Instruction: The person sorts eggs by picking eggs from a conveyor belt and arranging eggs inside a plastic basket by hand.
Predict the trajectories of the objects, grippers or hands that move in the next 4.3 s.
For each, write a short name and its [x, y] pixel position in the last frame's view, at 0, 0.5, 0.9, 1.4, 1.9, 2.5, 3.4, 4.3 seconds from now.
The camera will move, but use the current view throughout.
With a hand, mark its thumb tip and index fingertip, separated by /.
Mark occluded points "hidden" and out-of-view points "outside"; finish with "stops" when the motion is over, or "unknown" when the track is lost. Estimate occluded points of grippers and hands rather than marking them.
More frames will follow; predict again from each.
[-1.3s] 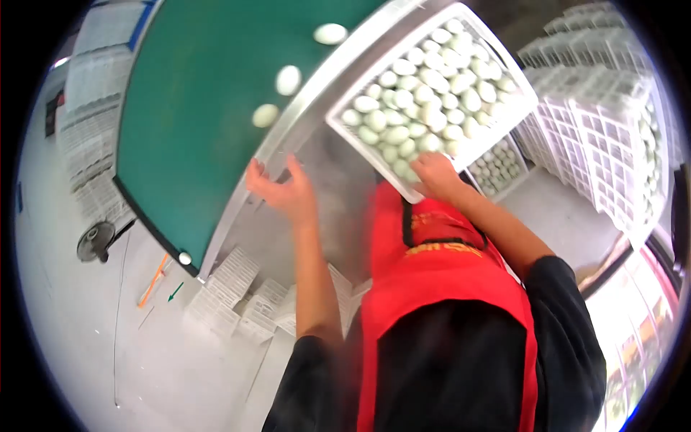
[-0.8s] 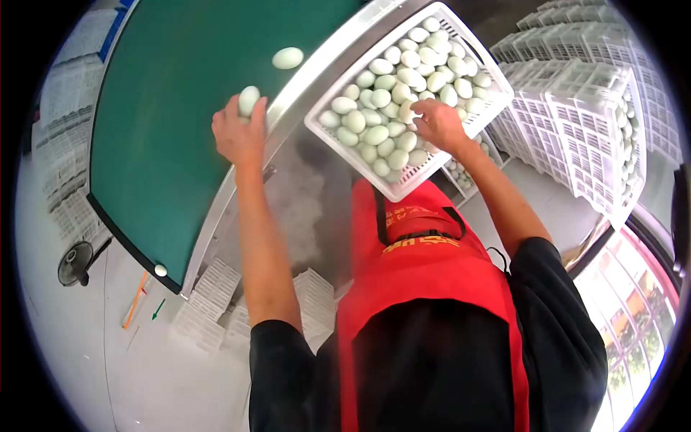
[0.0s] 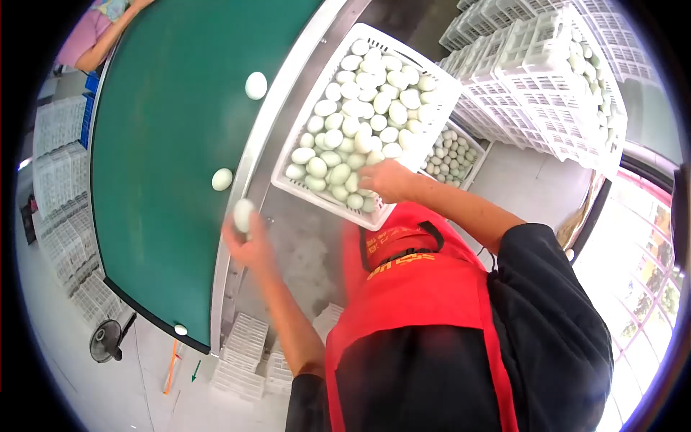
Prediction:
pale green egg: [256, 85] [256, 85] [256, 85] [256, 85] [256, 85] [256, 85] [323, 122] hidden
pale green egg: hidden [315, 7] [315, 7] [315, 7] [315, 7] [315, 7] [318, 130] hidden
left hand: [253, 212]/[237, 210] [379, 141]/[362, 127] [312, 191]/[296, 195] [316, 195]/[318, 197] [313, 190]/[314, 200] [241, 213]/[220, 225] [306, 162]/[285, 155] [386, 102]/[378, 90]
right hand: [379, 187]/[364, 183] [372, 128]/[377, 116] [427, 82]/[434, 67] [402, 52]/[405, 56] [399, 45]/[407, 56] [395, 46]/[406, 54] stops

